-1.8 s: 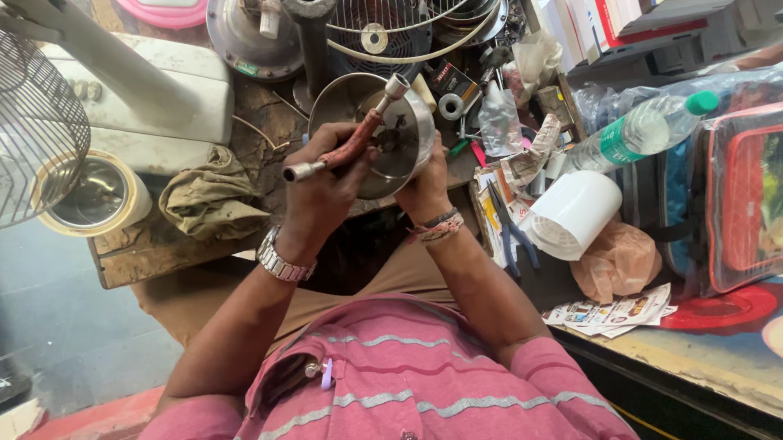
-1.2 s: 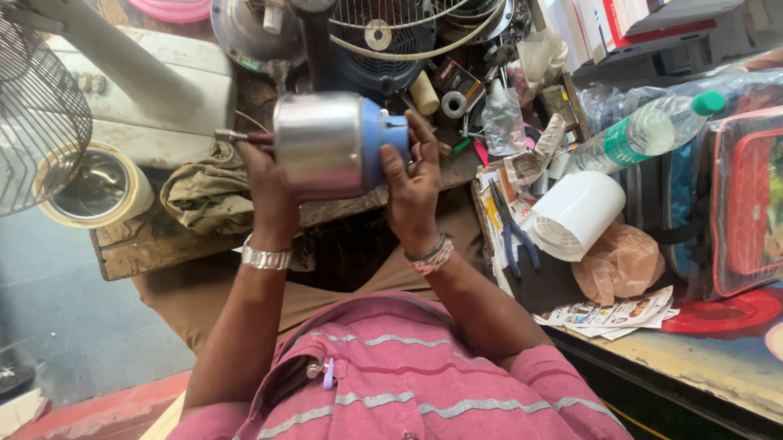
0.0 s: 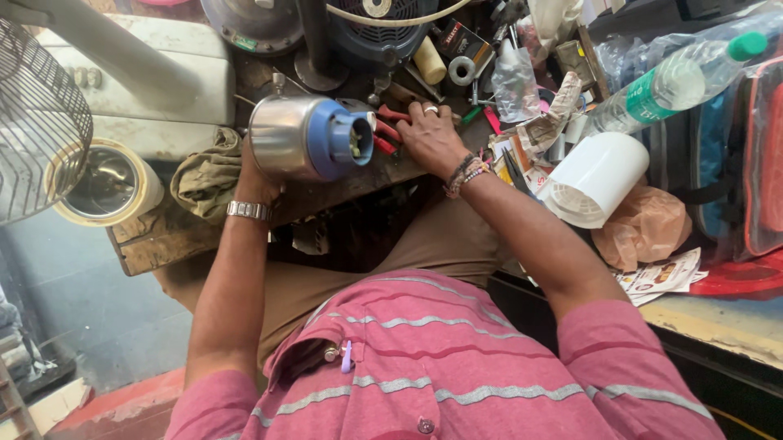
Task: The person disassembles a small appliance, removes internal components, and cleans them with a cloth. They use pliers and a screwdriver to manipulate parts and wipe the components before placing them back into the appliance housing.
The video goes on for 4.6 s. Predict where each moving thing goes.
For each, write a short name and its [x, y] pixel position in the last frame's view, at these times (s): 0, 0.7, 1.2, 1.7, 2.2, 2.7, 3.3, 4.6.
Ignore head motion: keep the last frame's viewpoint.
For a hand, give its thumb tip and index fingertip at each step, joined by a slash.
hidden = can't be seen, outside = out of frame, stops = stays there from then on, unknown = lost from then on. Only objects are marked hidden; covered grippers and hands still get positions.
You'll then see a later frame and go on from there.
red-handled pliers: [387, 120] [450, 131] [413, 119] [405, 117] [415, 128] [414, 124] [467, 152] [414, 129]
left hand: [267, 124]/[282, 119] [260, 118]/[278, 108] [258, 120]/[284, 114] [258, 126]/[280, 118] [303, 145]/[292, 131] [291, 141]/[282, 124] [315, 163]/[291, 134] [282, 125]/[290, 117]
right hand: [405, 144]/[405, 128] [452, 168]/[445, 162] [432, 128]/[427, 96] [420, 133]/[413, 103] [420, 168]/[413, 159] [425, 150]/[419, 137] [473, 212]/[456, 201] [433, 150]/[421, 127]

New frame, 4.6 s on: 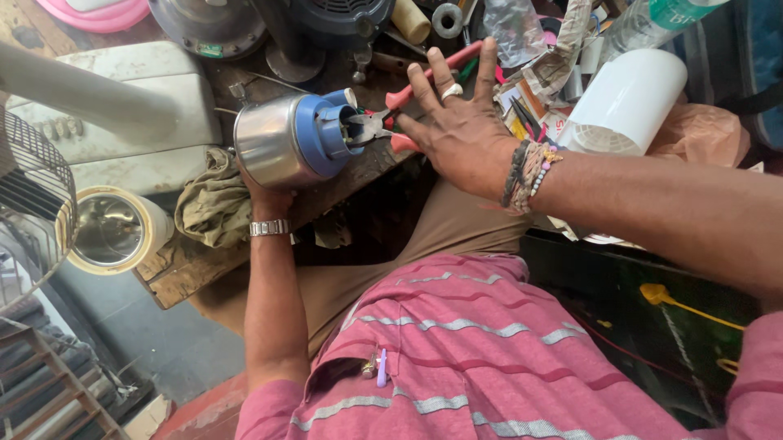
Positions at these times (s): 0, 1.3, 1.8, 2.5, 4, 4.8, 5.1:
steel mixer jar with blue base and handle: [294, 141] [305, 150] [298, 171] [297, 177] [281, 185] [288, 183] [287, 182]
red-handled pliers: [396, 120] [406, 139] [417, 177] [381, 161] stops
cream coupler with metal shaft: [347, 128] [362, 147] [357, 167] [300, 155] [266, 174] [284, 172] [280, 168]
left hand: [259, 142]/[266, 130] [297, 164]/[253, 145] [303, 174]/[272, 152] [314, 160]/[315, 128] [296, 153]/[305, 123] [331, 167]/[308, 128] [299, 153]/[305, 125]
right hand: [423, 139]/[403, 115] [446, 172]/[417, 158] [462, 203]/[427, 191] [355, 192]/[319, 133] [309, 191]/[229, 158] [334, 197]/[283, 165] [329, 199]/[272, 157]

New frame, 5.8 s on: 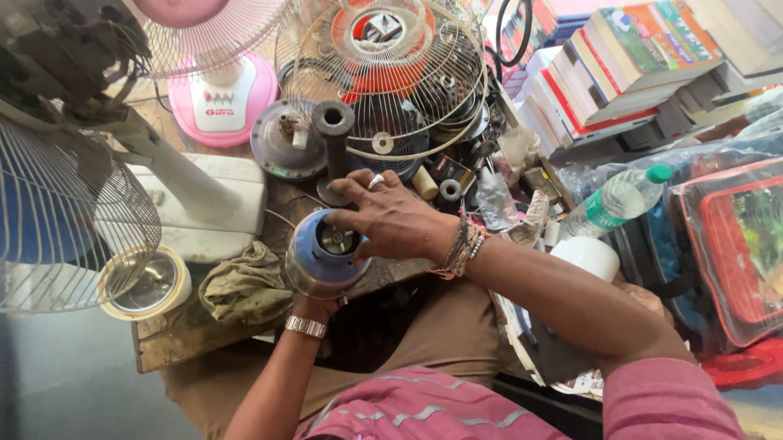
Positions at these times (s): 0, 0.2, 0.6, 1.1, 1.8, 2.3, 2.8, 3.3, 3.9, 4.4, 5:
steel mixer jar with blue base and handle: [327, 254] [326, 252] [328, 257] [332, 254] [327, 250] [331, 253] [392, 192] [410, 210] [418, 214] [423, 213] [393, 240]
red Y-shaped socket wrench: hidden hidden hidden hidden hidden hidden [295, 230] [299, 243] [321, 238] [278, 205] [297, 206]
metal mixer blade: hidden hidden hidden hidden hidden hidden [308, 228] [341, 227] stops
left hand: [330, 237]/[341, 220] [331, 236]/[340, 218] [343, 244]/[347, 221] [353, 238]/[350, 215] [334, 237]/[342, 218] [334, 238]/[344, 218] [291, 230]/[307, 242] [307, 233]/[303, 243] [327, 246]/[323, 232] [290, 213]/[280, 194] [380, 233]/[357, 205]
right hand: [362, 267]/[329, 224] [360, 265]/[344, 229] [362, 267]/[340, 226] [356, 264]/[338, 218] [352, 258]/[344, 216] [349, 265]/[316, 204] [438, 181]/[434, 164] [459, 214]/[443, 213] [468, 217]/[460, 207] [475, 217]/[447, 212] [440, 224]/[418, 221]

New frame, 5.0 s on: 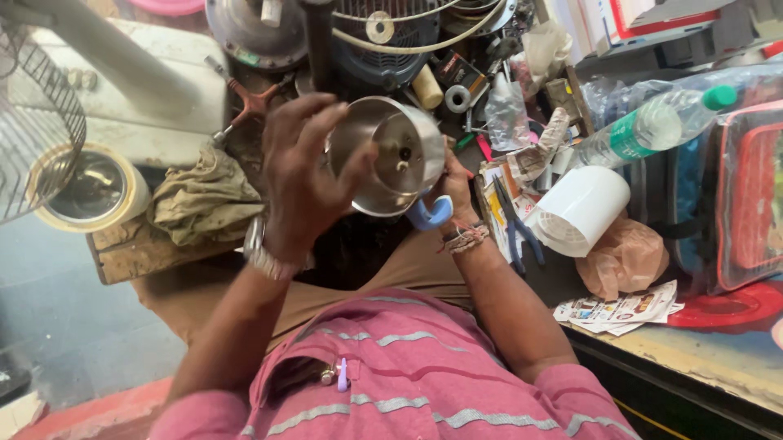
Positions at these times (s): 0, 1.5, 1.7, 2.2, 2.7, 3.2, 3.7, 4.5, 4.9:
steel mixer jar with blue base and handle: [385, 156] [261, 121] [229, 137] [251, 175] [261, 172] stops
left hand: [370, 149]/[343, 109] [235, 154]/[230, 158] [263, 195]/[225, 191] [285, 219]/[248, 213] [300, 213]/[262, 190] [368, 159]/[369, 162] [365, 160]/[368, 148] [363, 156]/[368, 144] [356, 149]/[362, 154]
right hand: [443, 142]/[417, 136] [409, 153]/[407, 149] [410, 150]/[406, 146] [408, 149]/[402, 145] [405, 148]/[402, 144] [400, 160]/[397, 151] [392, 171]/[395, 126] [390, 173]/[396, 131] [385, 178]/[389, 147]

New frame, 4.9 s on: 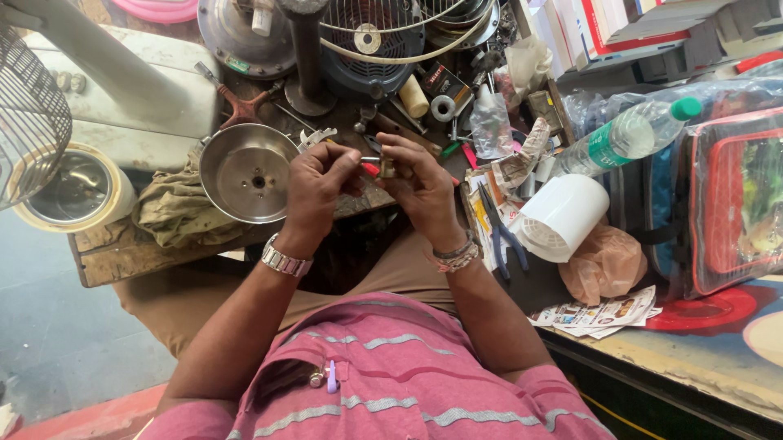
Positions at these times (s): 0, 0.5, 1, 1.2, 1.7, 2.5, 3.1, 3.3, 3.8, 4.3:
red-handled pliers: [403, 149] [403, 149] [403, 149] [403, 149] [403, 149] [403, 149] [403, 149] [403, 149] [415, 164] [417, 165]
cream coupler with metal shaft: [384, 161] [404, 151] [411, 147] [409, 147] [409, 149] [400, 154] [366, 182] [358, 181] [316, 164] [314, 152]
left hand: [353, 151]/[358, 156] [271, 130]/[278, 152] [246, 150]/[244, 160] [259, 161]/[255, 167] [256, 166]/[251, 177] [302, 191]/[293, 196] [376, 190]/[355, 158] [362, 189]/[349, 161] [312, 160]/[311, 138] [331, 159]/[320, 129]
right hand: [380, 180]/[385, 149] [422, 154]/[407, 137] [437, 143]/[404, 140] [436, 144]/[403, 139] [427, 151]/[415, 137] [418, 159]/[410, 146] [385, 191]/[375, 171] [375, 191]/[370, 171] [413, 196]/[421, 172] [417, 186]/[420, 190]

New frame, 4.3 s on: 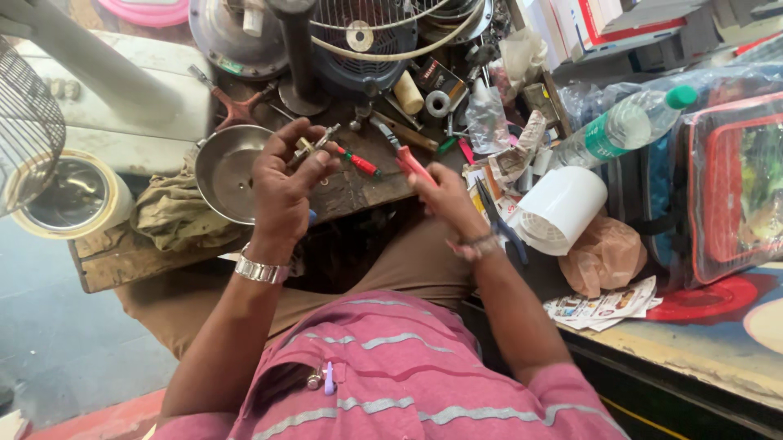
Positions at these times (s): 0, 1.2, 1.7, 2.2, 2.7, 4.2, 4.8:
steel mixer jar with blue base and handle: [240, 174] [240, 174] [240, 174] [256, 179] [437, 176] [427, 145] [427, 145]
red-handled pliers: [406, 158] [368, 188] [412, 186] [445, 176] [514, 196] [222, 194] [253, 167]
cream coupler with metal shaft: [306, 149] [316, 150] [328, 153] [431, 112] [507, 131] [227, 154] [271, 120]
olive cleaning cloth: [176, 210] [176, 210] [176, 210] [176, 210] [176, 210] [256, 197] [420, 258]
left hand: [323, 156]/[310, 125] [336, 160]/[326, 125] [332, 175]/[281, 105] [274, 228]/[247, 218] [426, 222]/[410, 196] [265, 260]/[257, 233] [293, 220]/[280, 196]
right hand: [413, 180]/[416, 184] [369, 222]/[364, 209] [374, 222]/[383, 193] [420, 205]/[419, 184] [480, 227]/[474, 199] [285, 215]/[269, 198] [427, 289]/[428, 257]

